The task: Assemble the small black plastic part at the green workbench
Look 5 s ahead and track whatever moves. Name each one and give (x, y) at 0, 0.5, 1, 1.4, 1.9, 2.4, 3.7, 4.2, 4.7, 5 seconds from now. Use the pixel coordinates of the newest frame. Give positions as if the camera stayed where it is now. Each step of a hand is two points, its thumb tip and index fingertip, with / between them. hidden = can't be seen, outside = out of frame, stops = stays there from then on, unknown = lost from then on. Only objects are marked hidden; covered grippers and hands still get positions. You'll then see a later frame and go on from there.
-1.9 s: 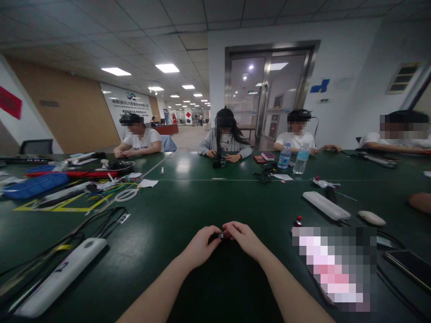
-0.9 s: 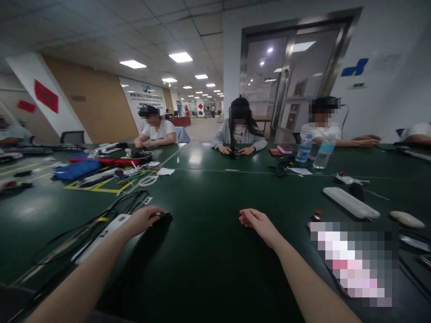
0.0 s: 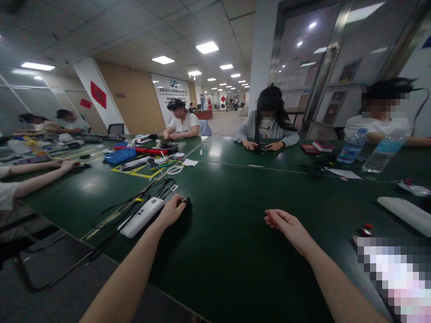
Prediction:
small black plastic part: (186, 201) (188, 203) stops

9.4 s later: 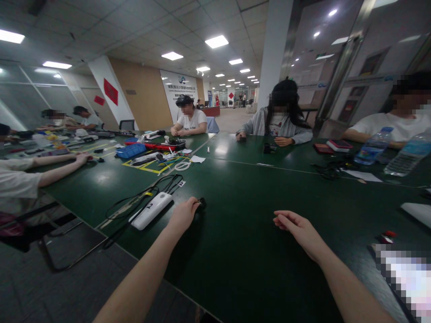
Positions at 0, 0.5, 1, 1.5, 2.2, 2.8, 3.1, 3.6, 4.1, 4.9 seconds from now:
small black plastic part: (202, 203) (202, 203) (202, 202) (201, 203) (196, 204) (191, 200) (190, 199) (189, 199) (208, 197) (269, 227)
left hand: (198, 204)/(198, 205) (199, 206)/(197, 207) (199, 206)/(197, 207) (200, 207)/(197, 206) (194, 205)/(192, 200) (188, 198)/(187, 195) (188, 199)/(188, 197) (188, 202)/(188, 197) (208, 201)/(206, 195) (264, 232)/(270, 219)
right hand: (281, 217)/(275, 213) (281, 216)/(274, 213) (281, 216)/(275, 213) (280, 217)/(275, 214) (281, 217)/(275, 214) (280, 216)/(274, 214) (280, 216)/(274, 214) (281, 217)/(274, 214) (287, 213)/(281, 211) (275, 235)/(270, 225)

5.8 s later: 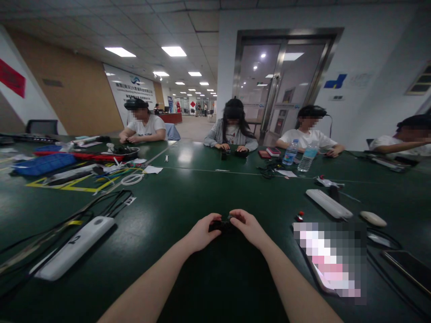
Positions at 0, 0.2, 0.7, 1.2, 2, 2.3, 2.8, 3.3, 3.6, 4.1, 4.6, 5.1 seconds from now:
small black plastic part: (220, 225) (220, 225) (222, 225) (221, 225) (225, 227) (227, 226) (223, 222) (228, 226) (196, 218) (138, 216) (141, 218) (145, 219)
tiny silver metal piece: (230, 216) (238, 211) (246, 206) (247, 206) (243, 207) (244, 206) (224, 220) (228, 224) hidden hidden hidden hidden
left hand: (219, 233)/(222, 217) (219, 233)/(222, 217) (218, 230)/(222, 220) (219, 231)/(222, 220) (222, 233)/(222, 234) (220, 232)/(224, 230) (223, 225)/(225, 220) (223, 228)/(226, 228) (190, 220)/(192, 220) (131, 218)/(132, 219) (135, 217)/(135, 218) (140, 221)/(141, 220)
right hand: (231, 220)/(229, 215) (239, 213)/(238, 209) (250, 204)/(247, 202) (250, 204)/(247, 202) (246, 206)/(245, 205) (248, 206)/(247, 204) (226, 224)/(226, 220) (235, 212)/(229, 216) (240, 209)/(233, 214) stops

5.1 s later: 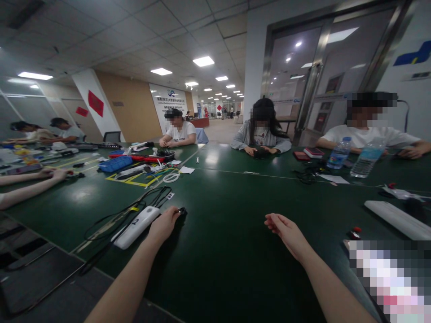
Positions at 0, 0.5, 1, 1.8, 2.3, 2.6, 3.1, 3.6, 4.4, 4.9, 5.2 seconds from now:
left hand: (179, 214)/(179, 214) (179, 215)/(178, 215) (179, 218)/(179, 213) (180, 214)/(178, 212) (181, 213)/(179, 211) (182, 212)/(178, 212) (183, 214)/(186, 211) (185, 217)/(187, 212) stops

